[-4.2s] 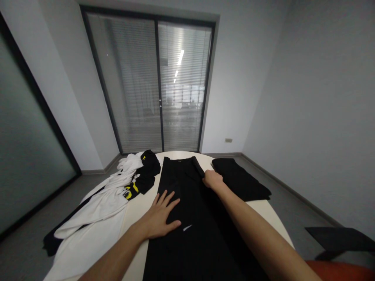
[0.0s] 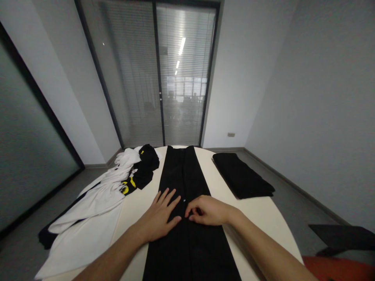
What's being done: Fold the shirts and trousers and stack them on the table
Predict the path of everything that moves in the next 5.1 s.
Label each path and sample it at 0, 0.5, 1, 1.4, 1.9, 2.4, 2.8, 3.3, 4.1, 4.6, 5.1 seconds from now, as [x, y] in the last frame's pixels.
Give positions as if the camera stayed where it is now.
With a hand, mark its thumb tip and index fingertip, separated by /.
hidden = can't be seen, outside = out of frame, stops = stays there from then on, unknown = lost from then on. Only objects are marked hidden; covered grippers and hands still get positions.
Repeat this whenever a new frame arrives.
black garment with a small white logo: [185, 205] [184, 203] [185, 200] [185, 203] [186, 202] [184, 202] [185, 202] [184, 202] [183, 199] stops
left hand: [180, 218]/[183, 198] [177, 219]/[187, 205] [182, 219]/[187, 218] [183, 224]/[187, 201] [177, 211]/[180, 195] [177, 213]/[180, 195] [177, 214]/[180, 196] [177, 213]/[180, 196] [176, 213]/[179, 196] [171, 204]/[172, 199] [170, 203]/[172, 200]
right hand: [193, 221]/[186, 219] [189, 225]/[184, 210] [195, 227]/[189, 214] [193, 225]/[189, 214] [194, 217]/[188, 206] [193, 207]/[186, 206] [193, 207]/[188, 209] [192, 207]/[188, 210] [192, 247]/[180, 211] [192, 263]/[187, 226] [191, 276]/[183, 254]

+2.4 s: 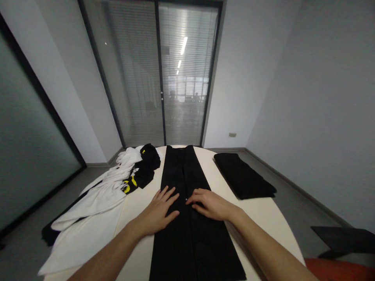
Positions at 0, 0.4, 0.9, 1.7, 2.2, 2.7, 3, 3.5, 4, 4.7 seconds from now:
black garment with a small white logo: [185, 201] [186, 202] [185, 202] [184, 198] [184, 196] [184, 195] [185, 194] [186, 190] stops
left hand: [178, 212]/[181, 195] [178, 213]/[181, 195] [178, 212]/[181, 195] [177, 212]/[180, 195] [172, 203]/[173, 199] [171, 202]/[173, 199] [175, 204]/[175, 198] [183, 259]/[190, 221] [181, 258]/[191, 236] [180, 266]/[190, 237]
right hand: [194, 206]/[186, 205] [194, 207]/[188, 208] [193, 207]/[189, 209] [193, 246]/[181, 210] [193, 262]/[188, 225] [192, 274]/[184, 253] [190, 255]/[184, 247] [197, 231]/[192, 223] [197, 255]/[193, 239] [196, 245]/[191, 238]

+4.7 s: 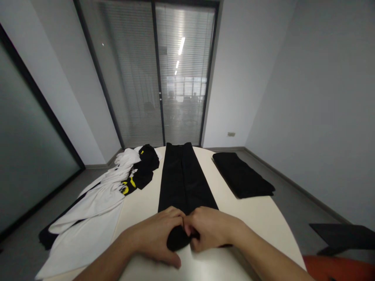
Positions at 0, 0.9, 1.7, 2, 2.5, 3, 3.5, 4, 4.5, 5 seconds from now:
black garment with a small white logo: [184, 189] [184, 186] [184, 185] [185, 185] [185, 192] [185, 189] [185, 188] [188, 207] [187, 203] [186, 204]
left hand: [178, 267]/[188, 237] [184, 212]/[187, 213] [170, 204]/[174, 206] [169, 204]/[172, 208] [170, 226]/[169, 229] [169, 188]/[171, 185] [169, 190]/[171, 186] [172, 217]/[175, 207] [171, 195]/[170, 191] [177, 206]/[178, 198]
right hand: [195, 245]/[189, 238] [190, 216]/[185, 210] [208, 221]/[194, 193] [216, 223]/[214, 215] [213, 225]/[209, 223] [205, 183]/[203, 176] [201, 188]/[198, 174] [206, 216]/[197, 204] [201, 201]/[193, 191] [195, 204]/[191, 195]

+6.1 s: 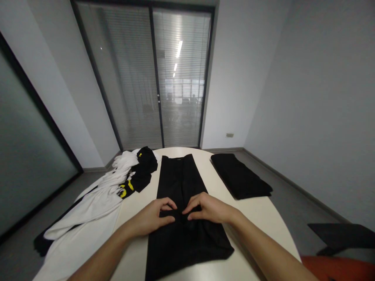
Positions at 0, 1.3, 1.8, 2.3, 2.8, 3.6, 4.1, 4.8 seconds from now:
black garment with a small white logo: [183, 212] [183, 214] [183, 212] [184, 203] [183, 191] [181, 189] [180, 201] [183, 213]
left hand: [174, 221]/[177, 211] [177, 220]/[183, 207] [176, 216]/[176, 202] [164, 189]/[168, 189] [165, 189]/[162, 197] [163, 201]/[157, 189] [155, 240]/[159, 202] [160, 196]/[157, 185]
right hand: [187, 222]/[182, 215] [185, 226]/[181, 212] [185, 214]/[183, 211] [188, 189]/[187, 188] [183, 161]/[183, 161] [194, 188]/[196, 184] [208, 234]/[206, 226] [202, 201]/[197, 192]

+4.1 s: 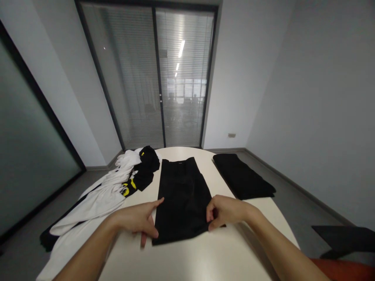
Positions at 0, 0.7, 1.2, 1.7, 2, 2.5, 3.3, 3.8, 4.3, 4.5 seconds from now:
black garment with a small white logo: [183, 201] [185, 212] [189, 223] [190, 223] [189, 222] [190, 230] stops
left hand: [157, 238]/[162, 201] [162, 195]/[160, 184] [166, 208]/[162, 205] [165, 195]/[161, 192] [165, 192]/[163, 186] [165, 195]/[167, 189] [165, 186]/[162, 179] [162, 187]/[157, 178] [168, 201]/[165, 188] [165, 192]/[163, 181]
right hand: [211, 234]/[209, 226] [204, 201]/[199, 192] [207, 199]/[206, 193] [206, 186]/[207, 185] [201, 187]/[199, 181] [205, 194]/[204, 192] [202, 183]/[200, 175] [204, 185]/[203, 173] [205, 189]/[203, 179] [205, 186]/[203, 176]

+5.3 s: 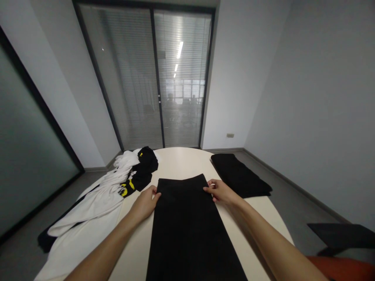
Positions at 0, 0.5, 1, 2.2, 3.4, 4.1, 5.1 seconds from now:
black garment with a small white logo: [188, 227] [188, 227] [187, 213] [185, 213] [183, 208] [183, 192] [183, 194]
left hand: [160, 193]/[158, 196] [164, 196]/[164, 194] [162, 187]/[161, 184] [161, 203]/[160, 202] [156, 235]/[163, 216] [165, 199]/[168, 198] [160, 210]/[171, 201]
right hand: [201, 188]/[208, 188] [202, 191]/[207, 188] [206, 183]/[205, 180] [210, 207]/[202, 196] [212, 231]/[205, 214] [202, 202]/[200, 198] [210, 202]/[208, 202]

